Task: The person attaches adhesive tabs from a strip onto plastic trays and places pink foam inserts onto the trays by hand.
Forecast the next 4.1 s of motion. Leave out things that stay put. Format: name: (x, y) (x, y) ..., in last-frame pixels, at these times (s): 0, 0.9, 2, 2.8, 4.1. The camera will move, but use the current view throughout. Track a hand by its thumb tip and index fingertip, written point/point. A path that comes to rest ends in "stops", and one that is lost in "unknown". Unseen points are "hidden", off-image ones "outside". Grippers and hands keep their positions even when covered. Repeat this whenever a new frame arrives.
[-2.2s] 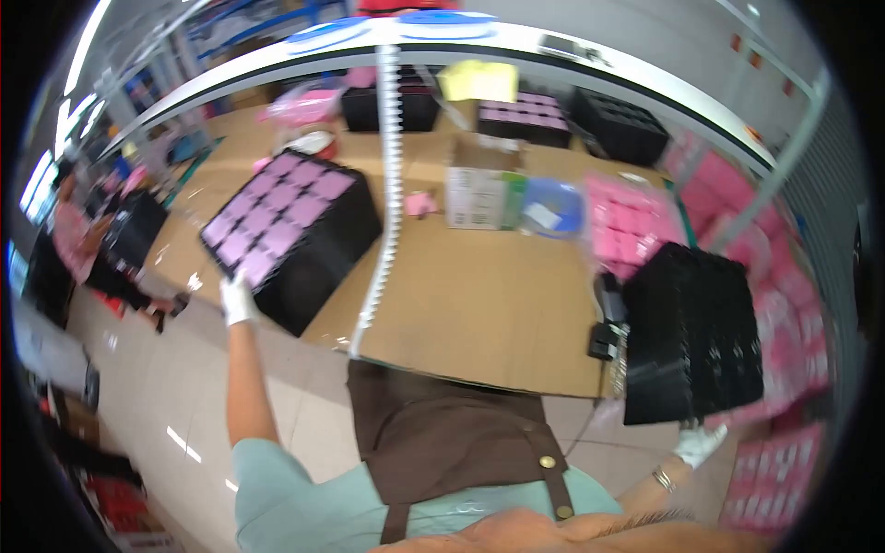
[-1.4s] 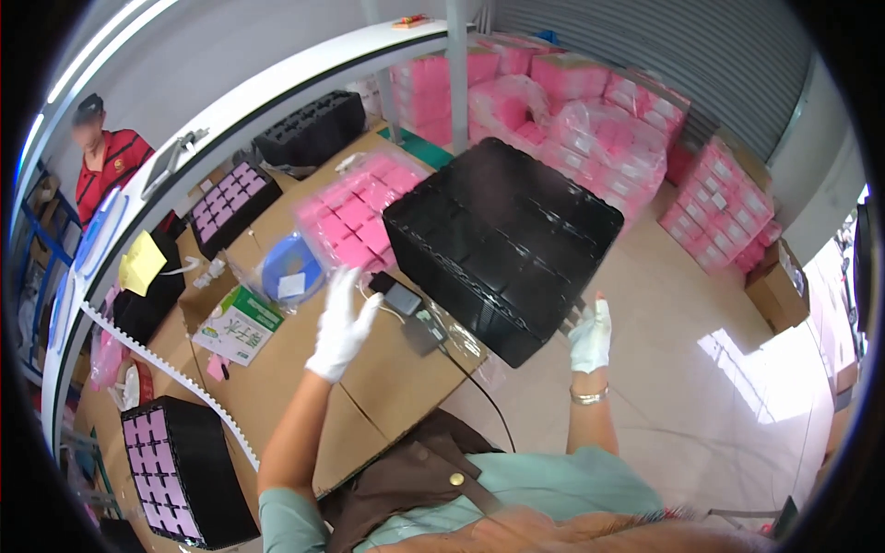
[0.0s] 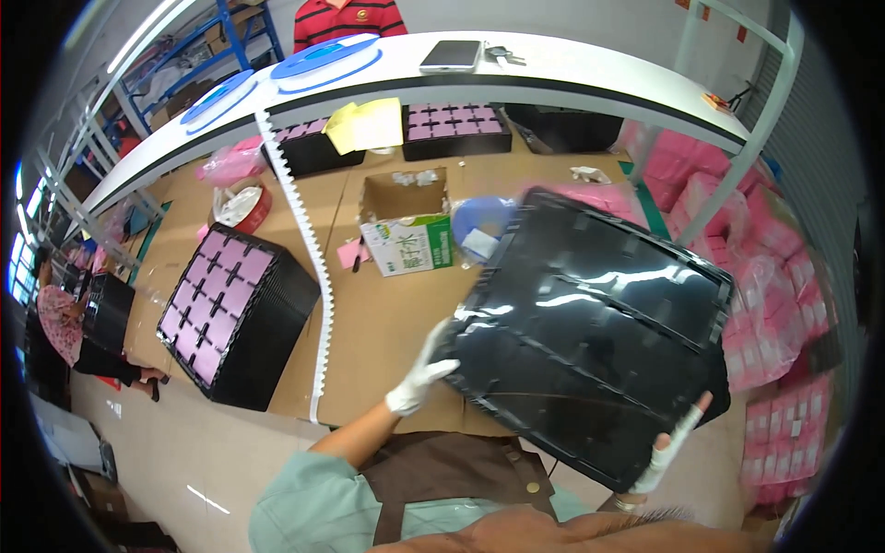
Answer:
black plastic tray: (588, 336) (434, 343) stops
white strip of adhesive tabs: (312, 249) (312, 249) (300, 257) (313, 250) (315, 268)
left hand: (456, 365)/(450, 321) (312, 361)/(309, 355) (300, 325)/(317, 320) (358, 344)/(363, 348) (349, 348)/(355, 346)
right hand: (667, 443)/(705, 393) (539, 317)/(554, 309) (332, 370)/(333, 369) (379, 308)/(383, 302) (389, 402)/(394, 400)

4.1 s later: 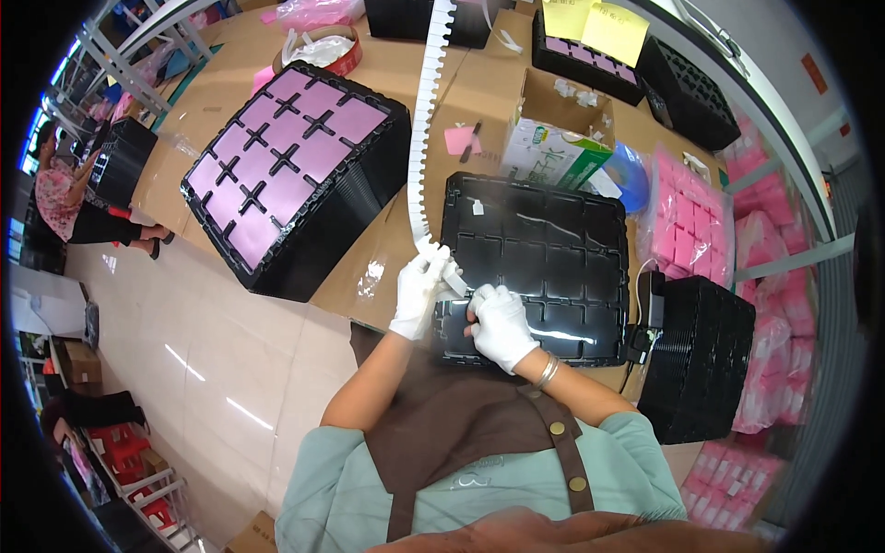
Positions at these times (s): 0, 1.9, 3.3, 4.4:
white strip of adhesive tabs: (422, 145) (421, 108) (419, 139) (419, 142)
left hand: (445, 252)/(446, 249) (465, 251)/(467, 258) (461, 278)/(461, 288) (462, 278)/(461, 287)
right hand: (470, 324)/(477, 323) (598, 224)/(604, 222) (604, 327)/(607, 322) (611, 329)/(614, 330)

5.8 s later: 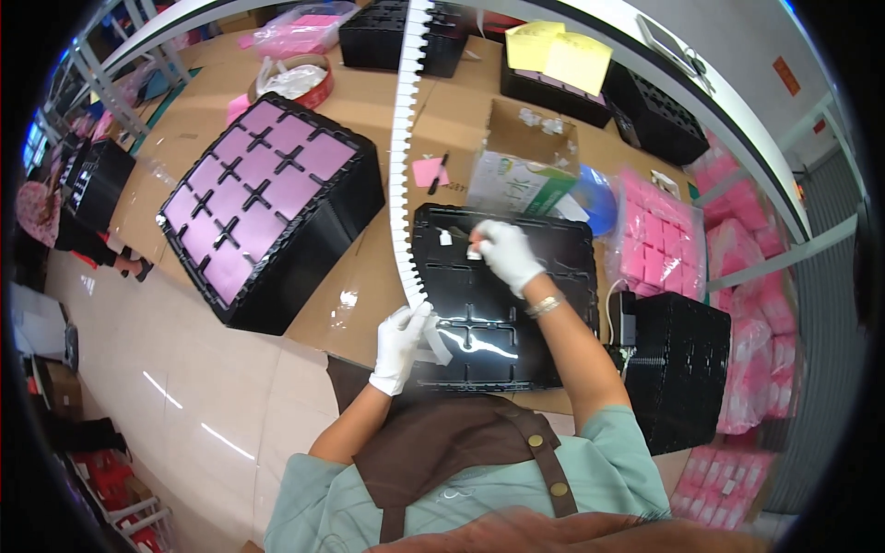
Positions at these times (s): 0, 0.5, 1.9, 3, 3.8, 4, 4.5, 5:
white strip of adhesive tabs: (400, 166) (344, 171) (372, 206) (471, 146) stops
pink foam grid insert: hidden hidden hidden (658, 235) (653, 242) (585, 263) (500, 288) (502, 292)
left hand: (426, 310)/(431, 316) (381, 316)/(393, 318) (393, 318)/(403, 320) (417, 321)/(397, 282) (628, 228)/(632, 250) (568, 241)/(567, 243) (429, 280)/(425, 276) (435, 309)/(402, 270)
right hand: (483, 242)/(481, 239) (453, 236)/(453, 235) (448, 355)/(451, 356) (643, 255)/(642, 245) (632, 287)/(633, 282) (668, 283)/(663, 275) (564, 271)/(572, 262) (568, 292)/(593, 271)

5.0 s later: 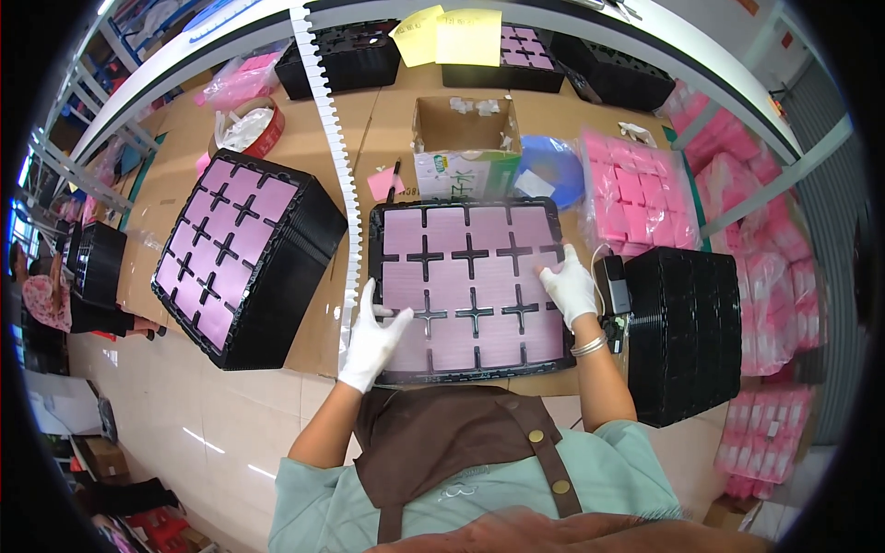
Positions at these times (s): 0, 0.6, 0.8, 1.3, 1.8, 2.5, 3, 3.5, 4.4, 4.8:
black plastic tray: (472, 289) (472, 289) (472, 289) (472, 289) (472, 289) (472, 289) (469, 287) (395, 267) (230, 230) (232, 234)
white strip of adhesive tabs: (343, 173) (343, 173) (343, 173) (343, 173) (343, 173) (343, 173) (343, 173) (343, 173) (335, 175) (292, 203)
pink foam grid insert: (472, 286) (472, 287) (472, 287) (472, 287) (472, 287) (472, 287) (469, 285) (394, 264) (230, 230) (232, 234)
left hand: (406, 317)/(371, 285) (371, 341)/(348, 316) (386, 311)/(368, 286) (427, 248)/(404, 220) (422, 328)/(416, 296) (429, 383)/(416, 346) (390, 340)/(374, 330) (310, 380)/(289, 366) (205, 320)/(199, 322) (203, 328)/(188, 336)
right hand: (543, 270)/(568, 243) (576, 277)/(586, 263) (567, 256)/(567, 247) (536, 204)/(534, 199) (545, 275)/(542, 278) (533, 319)/(539, 332) (579, 293)/(580, 306) (588, 285)/(570, 281) (359, 198)/(357, 192) (337, 215)/(341, 217)

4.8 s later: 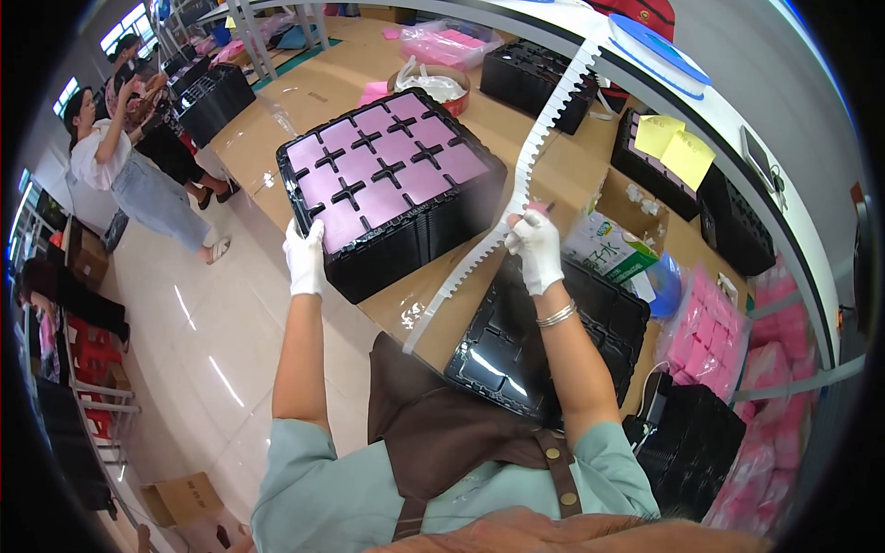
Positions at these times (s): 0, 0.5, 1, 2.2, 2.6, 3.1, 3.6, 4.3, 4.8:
white strip of adhesive tabs: (523, 187) (523, 168) (541, 159) (527, 177) (504, 185) (516, 189) (530, 177) (538, 183) (548, 202)
left hand: (314, 223)/(290, 219) (477, 266)/(478, 268) (475, 257)/(477, 264) (493, 281)/(496, 286) (469, 279)/(473, 279) (500, 294)/(502, 296) (512, 294)/(510, 293) (515, 300)/(514, 301) (526, 312)/(526, 317)
right hand: (511, 216)/(511, 219) (509, 258)/(509, 245) (495, 302)/(499, 302) (506, 308)/(510, 308) (487, 355)/(497, 351) (503, 314)/(508, 308) (600, 320)/(605, 320) (611, 314)/(618, 317) (544, 346)/(545, 347)

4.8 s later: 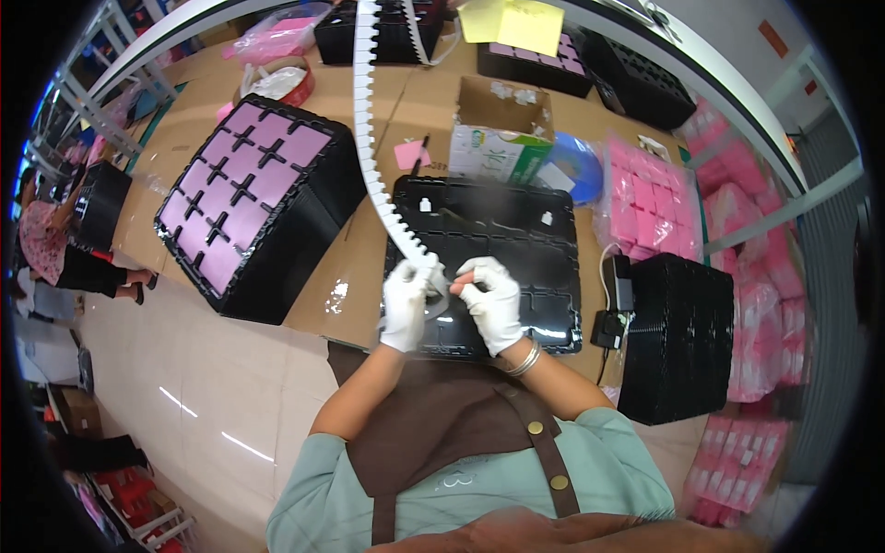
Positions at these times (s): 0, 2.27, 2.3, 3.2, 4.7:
white strip of adhesive tabs: (365, 145) (360, 140) (361, 139) (362, 148) (339, 176)
left hand: (429, 259)/(434, 264) (409, 274)/(409, 272) (409, 274)/(408, 273) (409, 274)/(410, 273) (341, 291)/(347, 293)
right hand: (463, 285)/(464, 286) (547, 217)/(553, 216) (549, 217)/(554, 217) (552, 214)/(552, 217) (435, 200)/(436, 201)

